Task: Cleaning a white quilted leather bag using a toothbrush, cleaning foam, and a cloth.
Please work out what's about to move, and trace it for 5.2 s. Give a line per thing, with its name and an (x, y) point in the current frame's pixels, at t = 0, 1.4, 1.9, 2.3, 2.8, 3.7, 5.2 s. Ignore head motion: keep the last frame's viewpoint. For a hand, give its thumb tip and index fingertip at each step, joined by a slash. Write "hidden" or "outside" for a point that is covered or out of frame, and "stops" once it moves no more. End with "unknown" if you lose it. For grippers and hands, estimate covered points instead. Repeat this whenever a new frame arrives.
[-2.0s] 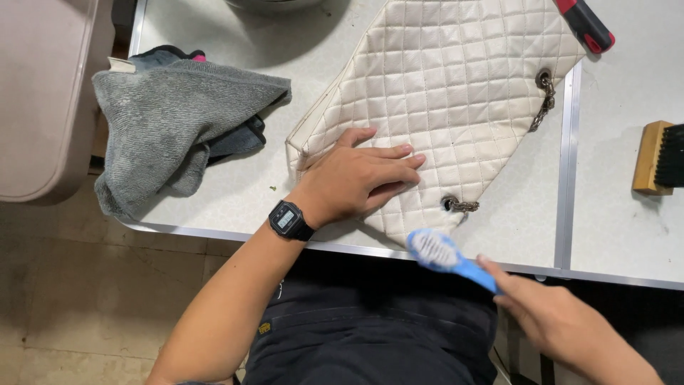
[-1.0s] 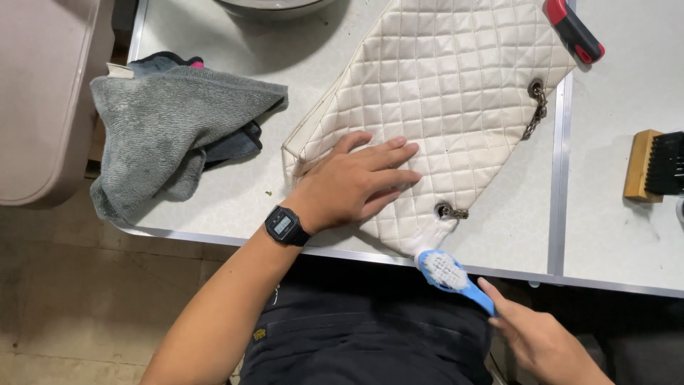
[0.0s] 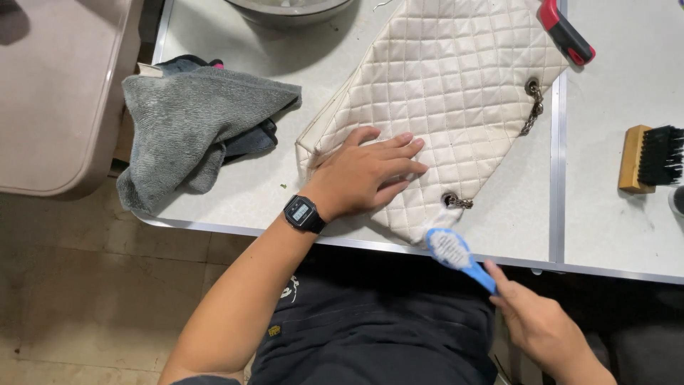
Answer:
blue scrubbing brush: (465, 262) (462, 220) (475, 202) (447, 225) (487, 206) (459, 220) (443, 213)
white quilted leather bag: (438, 109) (442, 105) (439, 105) (440, 104) (436, 102) (439, 106) (458, 79)
left hand: (409, 182)/(422, 171) (401, 170)/(425, 159) (398, 166)/(424, 158) (383, 164)/(424, 150) (386, 168)/(421, 164) (386, 171)/(422, 164) (402, 139)/(423, 137)
right hand: (499, 303)/(496, 262) (497, 275)/(483, 228) (501, 269)/(488, 218) (495, 272)/(478, 224) (507, 273)/(497, 225) (501, 271)/(487, 224) (485, 256)/(472, 210)

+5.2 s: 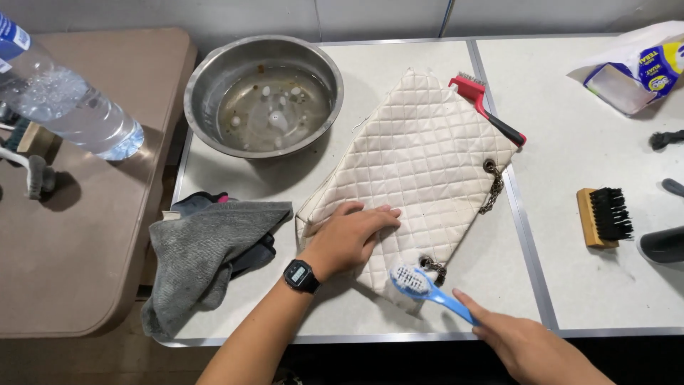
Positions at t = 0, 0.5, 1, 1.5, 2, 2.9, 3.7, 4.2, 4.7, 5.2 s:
blue scrubbing brush: (431, 293) (406, 306) (443, 271) (456, 283) (432, 297) (442, 301) (460, 282) (446, 308) (443, 298) (440, 254)
white quilted leather bag: (415, 180) (415, 163) (409, 166) stops
left hand: (380, 233)/(397, 228) (382, 202)/(396, 201) (381, 211)/(396, 208) (382, 210)/(396, 209) (382, 211)/(396, 210) (378, 211)/(395, 209) (381, 210)/(396, 210) (378, 213)/(396, 210) (381, 211)/(397, 209) (383, 205)/(397, 202)
right hand: (478, 332)/(456, 286) (448, 349)/(433, 292) (479, 321)/(462, 290) (488, 335)/(479, 312) (480, 331)/(468, 301) (489, 332)/(473, 302) (487, 335)/(477, 308) (487, 343)/(474, 310) (479, 343)/(462, 305) (472, 304)/(455, 267)

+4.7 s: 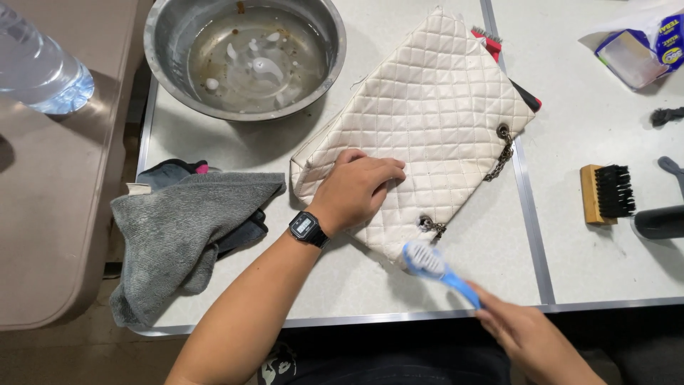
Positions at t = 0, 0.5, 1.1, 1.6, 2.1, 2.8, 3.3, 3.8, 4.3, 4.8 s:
blue scrubbing brush: (442, 273) (442, 229) (428, 231) (457, 203) (461, 196) (466, 203) (473, 239) (476, 228) (480, 220) (476, 211)
left hand: (384, 182)/(401, 181) (386, 175)/(401, 173) (367, 175)/(399, 168) (367, 175)/(398, 166) (368, 175)/(398, 166) (375, 174)/(398, 170) stops
right hand: (479, 316)/(461, 279) (475, 279)/(457, 241) (466, 277)/(446, 237) (485, 263)/(468, 221) (488, 253)/(470, 213) (496, 261)/(481, 219) (513, 276)/(496, 243) (510, 271)/(495, 237) (508, 273)/(495, 239) (502, 263)/(488, 225)

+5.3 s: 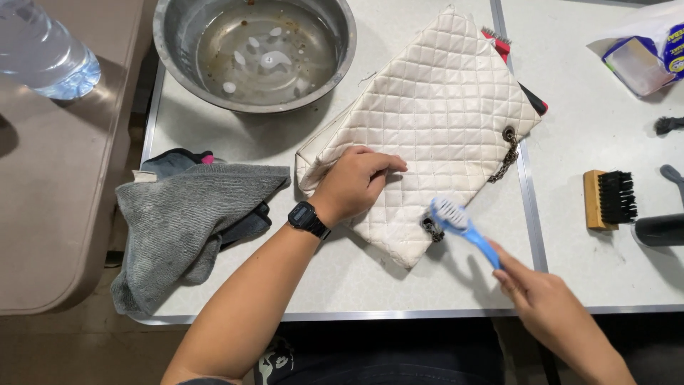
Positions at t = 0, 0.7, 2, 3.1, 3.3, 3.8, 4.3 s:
blue scrubbing brush: (466, 230) (474, 256) (462, 257) (462, 253) (470, 245) (458, 261) (468, 251)
right hand: (500, 274)/(486, 236) (510, 296)/(495, 260) (499, 293)/(480, 257) (500, 293)/(483, 256) (498, 296)/(482, 258) (497, 300)/(482, 264) (507, 287)/(492, 251)

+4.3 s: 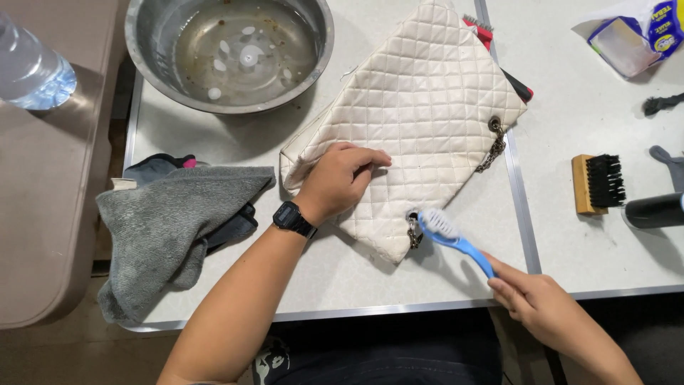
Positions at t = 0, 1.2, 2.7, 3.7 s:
blue scrubbing brush: (457, 242) (455, 205) (405, 273) (435, 264)
right hand: (496, 275)/(481, 240) (485, 257)/(470, 218) (458, 307)/(436, 261) (472, 313)/(455, 269)

